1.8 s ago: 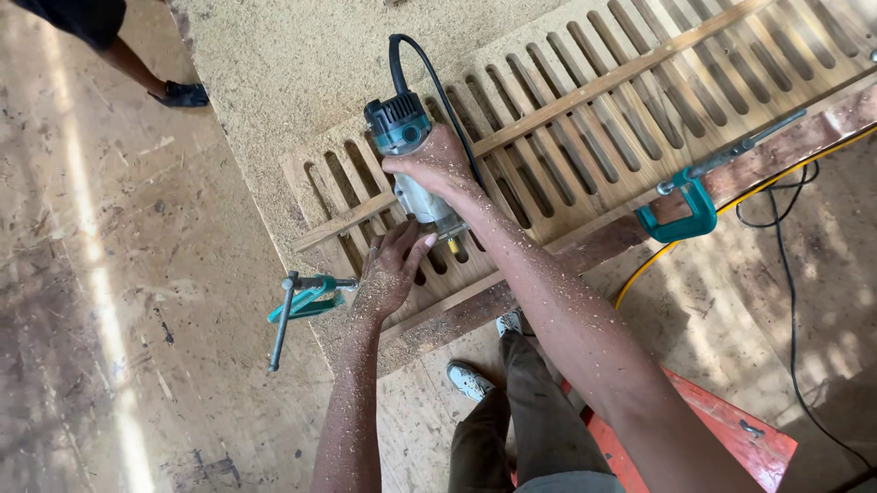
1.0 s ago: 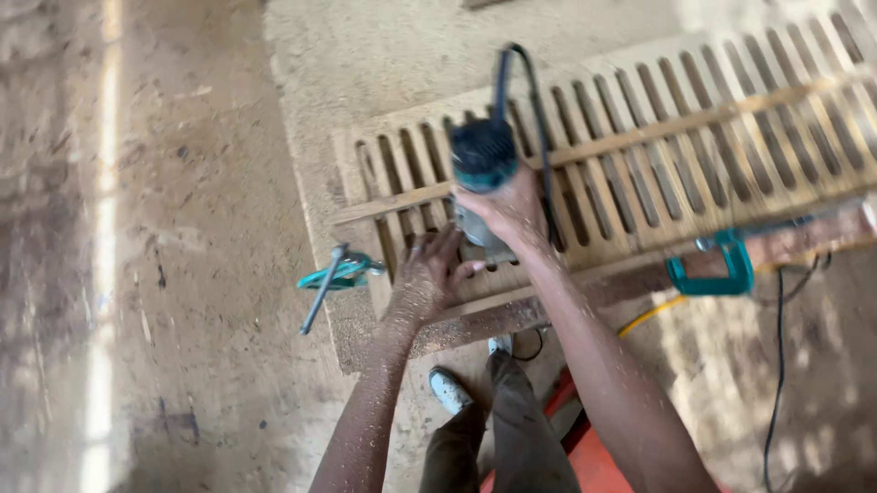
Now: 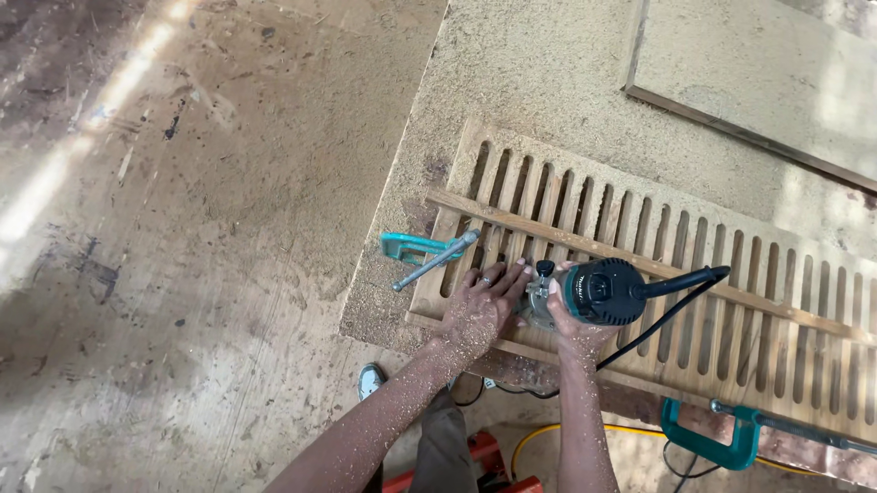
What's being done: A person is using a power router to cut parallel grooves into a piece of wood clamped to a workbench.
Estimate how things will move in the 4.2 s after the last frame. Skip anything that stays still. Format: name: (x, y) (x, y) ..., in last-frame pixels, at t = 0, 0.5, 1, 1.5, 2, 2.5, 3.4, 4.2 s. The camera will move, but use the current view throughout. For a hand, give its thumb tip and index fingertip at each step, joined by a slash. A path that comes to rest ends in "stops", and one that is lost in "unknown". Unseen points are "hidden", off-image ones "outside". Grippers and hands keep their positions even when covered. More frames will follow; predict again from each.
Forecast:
teal and black corded trim router: (586, 294) (589, 286) (592, 274) (594, 267) (595, 264) (599, 266) (569, 278) (563, 281)
left hand: (520, 326)/(525, 273) (519, 310)/(523, 267) (523, 301)/(527, 256) (524, 296)/(529, 252) (520, 294)/(524, 252) (533, 294)/(536, 251) (538, 305)/(536, 259) (517, 375)/(530, 279)
right hand: (542, 280)/(567, 270) (541, 267)/(573, 255) (548, 259)/(582, 248) (555, 252)/(582, 242) (557, 250)/(584, 239) (560, 252)/(584, 242) (528, 273)/(552, 262) (557, 283)/(561, 279)

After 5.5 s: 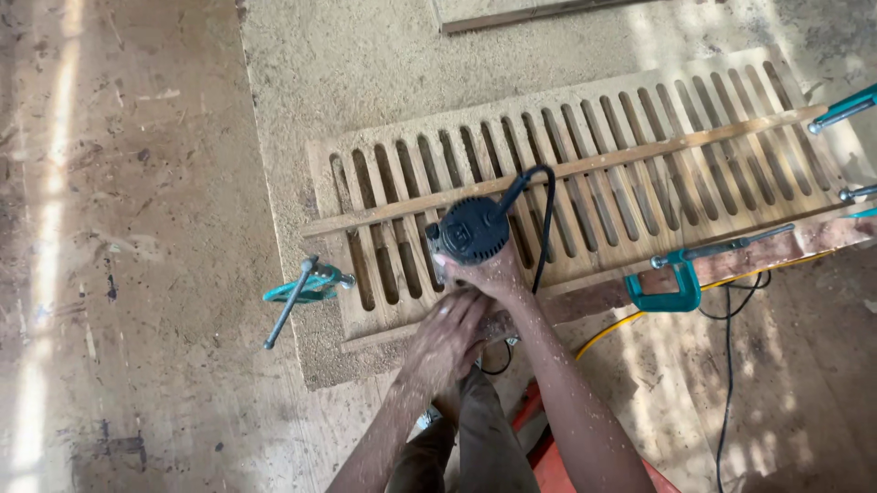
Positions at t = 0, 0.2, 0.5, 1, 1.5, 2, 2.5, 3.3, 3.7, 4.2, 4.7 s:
teal and black corded trim router: (470, 237) (468, 234) (468, 240) (485, 254) (485, 255) (487, 268) (488, 269) (490, 268) (500, 249) (493, 215) (478, 205)
left hand: (492, 346)/(480, 288) (478, 346)/(485, 304) (439, 338)/(419, 291) (457, 332)/(430, 251) (460, 330)/(432, 251) (461, 333)/(434, 258) (465, 335)/(430, 261) (463, 331)/(431, 258) (465, 334)/(423, 249) stops
right hand: (437, 263)/(463, 223) (441, 258)/(462, 224) (438, 264)/(457, 228) (441, 280)/(452, 248) (438, 280)/(456, 242) (449, 289)/(462, 253) (441, 285)/(456, 249) (438, 291)/(454, 247) (446, 280)/(468, 234) (442, 250)/(471, 206) (426, 238)/(450, 188)

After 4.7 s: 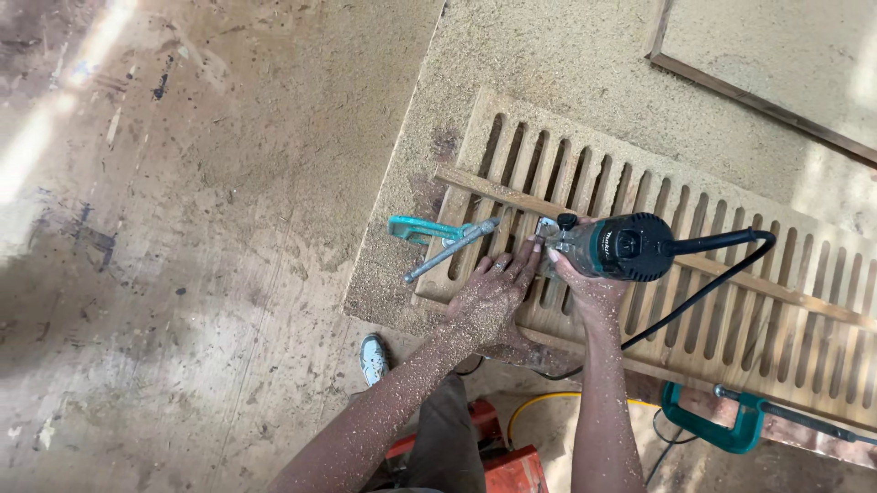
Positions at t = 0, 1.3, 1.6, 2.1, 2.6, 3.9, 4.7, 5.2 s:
teal and black corded trim router: (612, 248) (591, 293) (595, 274) (596, 233) (598, 225) (614, 213) (596, 279) (619, 279)
left hand: (528, 355)/(536, 247) (526, 314)/(539, 261) (527, 303)/(540, 250) (536, 295)/(548, 243) (541, 293)/(542, 254) (578, 299)/(568, 259) (552, 318)/(561, 266) (550, 308)/(558, 255)
right hand: (540, 245)/(593, 215) (611, 283)/(582, 262) (576, 264)/(587, 247) (557, 233)/(593, 217) (564, 212)/(600, 200) (588, 199)/(614, 195) (627, 286)/(598, 259) (580, 263)/(602, 248)

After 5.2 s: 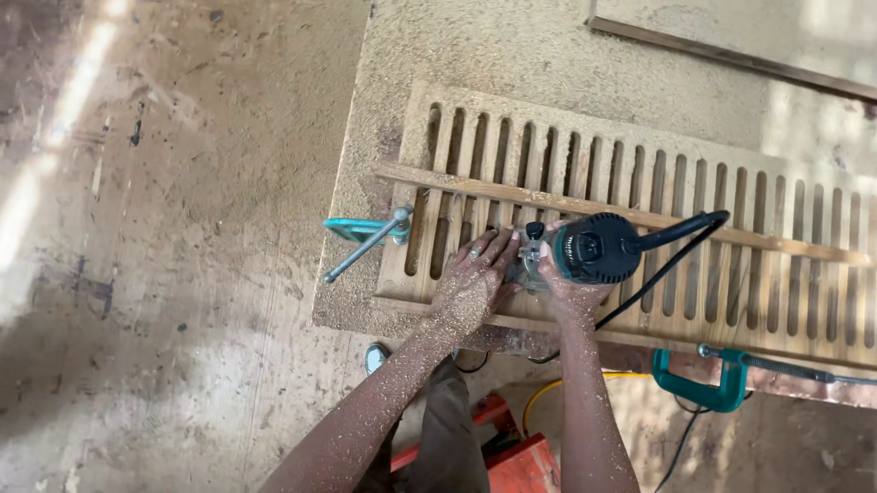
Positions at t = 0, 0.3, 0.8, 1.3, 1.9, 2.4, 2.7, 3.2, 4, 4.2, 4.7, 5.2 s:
teal and black corded trim router: (582, 252) (588, 241) (592, 226) (590, 223) (590, 226) (593, 227) (592, 229) (556, 237) (561, 249) (554, 257) (557, 261) (550, 267)
left hand: (518, 291)/(517, 236) (520, 280)/(516, 230) (519, 264)/(518, 220) (520, 264)/(520, 218) (524, 262)/(519, 214) (528, 267)/(522, 220) (532, 269)/(526, 220) (541, 296)/(527, 238) (528, 344)/(529, 242) (527, 341)/(523, 248) (533, 343)/(529, 243) (535, 343)/(530, 249)
right hand: (542, 242)/(562, 223) (536, 230)/(574, 212) (533, 210)/(578, 193) (543, 214)/(570, 199) (543, 216)/(573, 195) (534, 220)/(573, 198) (534, 223)/(571, 202) (524, 244)/(549, 237) (522, 247)/(549, 244) (525, 263)/(547, 255) (533, 273)/(555, 262) (521, 279)/(544, 264)

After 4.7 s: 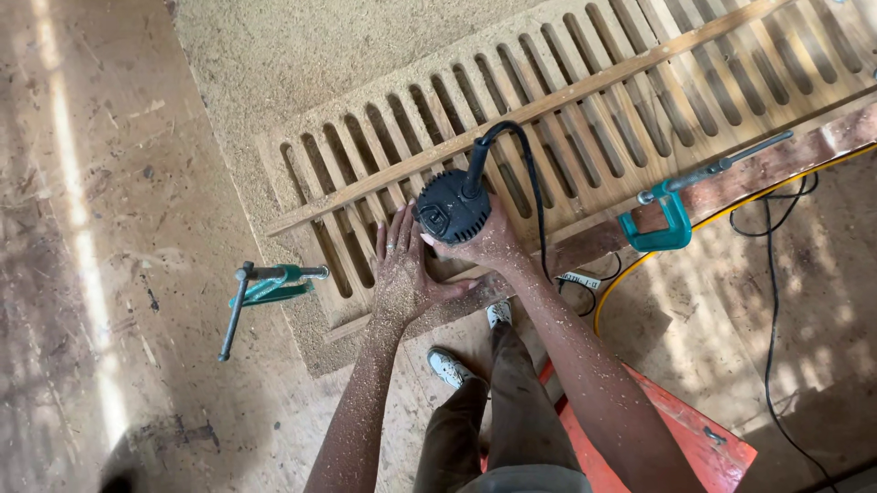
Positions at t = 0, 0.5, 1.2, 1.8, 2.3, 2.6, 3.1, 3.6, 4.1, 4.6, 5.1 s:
teal and black corded trim router: (451, 212) (459, 217) (454, 205) (473, 218) (485, 227) (500, 224) (481, 233) (495, 204) (484, 166) (460, 164) (444, 169)
left hand: (478, 293)/(424, 210) (478, 292)/(428, 215) (481, 298)/(454, 262) (473, 304)/(422, 225) (469, 297)/(427, 227) (465, 299)/(423, 232) (466, 298)/(421, 233) (475, 300)/(416, 227) (472, 302)/(410, 219) (477, 294)/(416, 216) (477, 295)/(422, 212)
right hand: (436, 236)/(451, 213) (441, 243)/(453, 217) (428, 230)/(439, 193) (449, 254)/(452, 214) (438, 253)/(446, 216) (466, 250)/(469, 223) (440, 265)/(449, 220) (452, 247)/(467, 198) (454, 224)/(462, 174) (417, 210)/(430, 149) (411, 204)/(430, 129)

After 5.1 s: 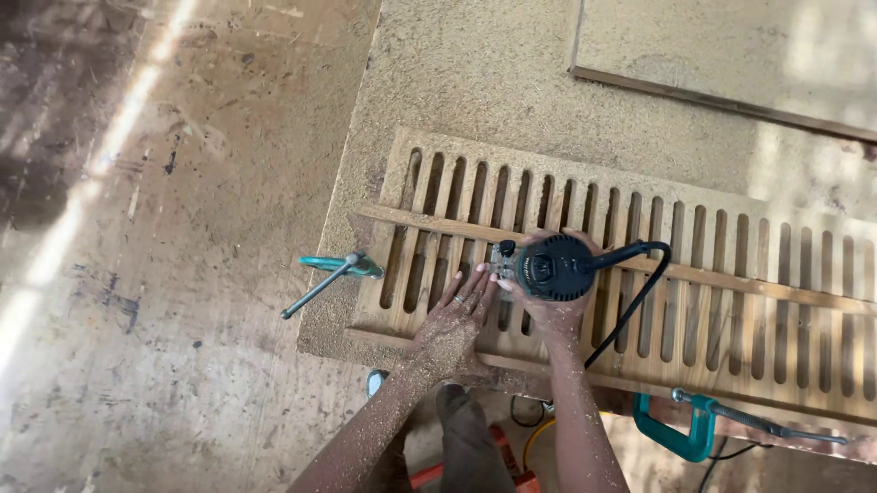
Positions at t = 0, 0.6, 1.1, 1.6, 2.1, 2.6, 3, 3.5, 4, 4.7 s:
teal and black corded trim router: (547, 267) (534, 301) (542, 261) (542, 242) (540, 234) (554, 234) (563, 244) (565, 299) (566, 305) (569, 287)
left hand: (493, 378)/(493, 279) (494, 345)/(485, 286) (496, 322)/(497, 265) (501, 317)/(496, 266) (513, 312)/(501, 279) (531, 312)/(515, 284) (532, 323)/(518, 285) (513, 343)/(513, 289) (508, 340)/(511, 283) (498, 320)/(509, 268)
right hand: (498, 274)/(558, 230) (567, 284)/(542, 276) (525, 279)/(552, 247) (505, 236)/(538, 220) (510, 220)/(530, 213) (519, 221)/(542, 208) (525, 233)/(554, 216) (590, 304)/(557, 275) (514, 304)/(545, 280) (525, 278)/(540, 268)

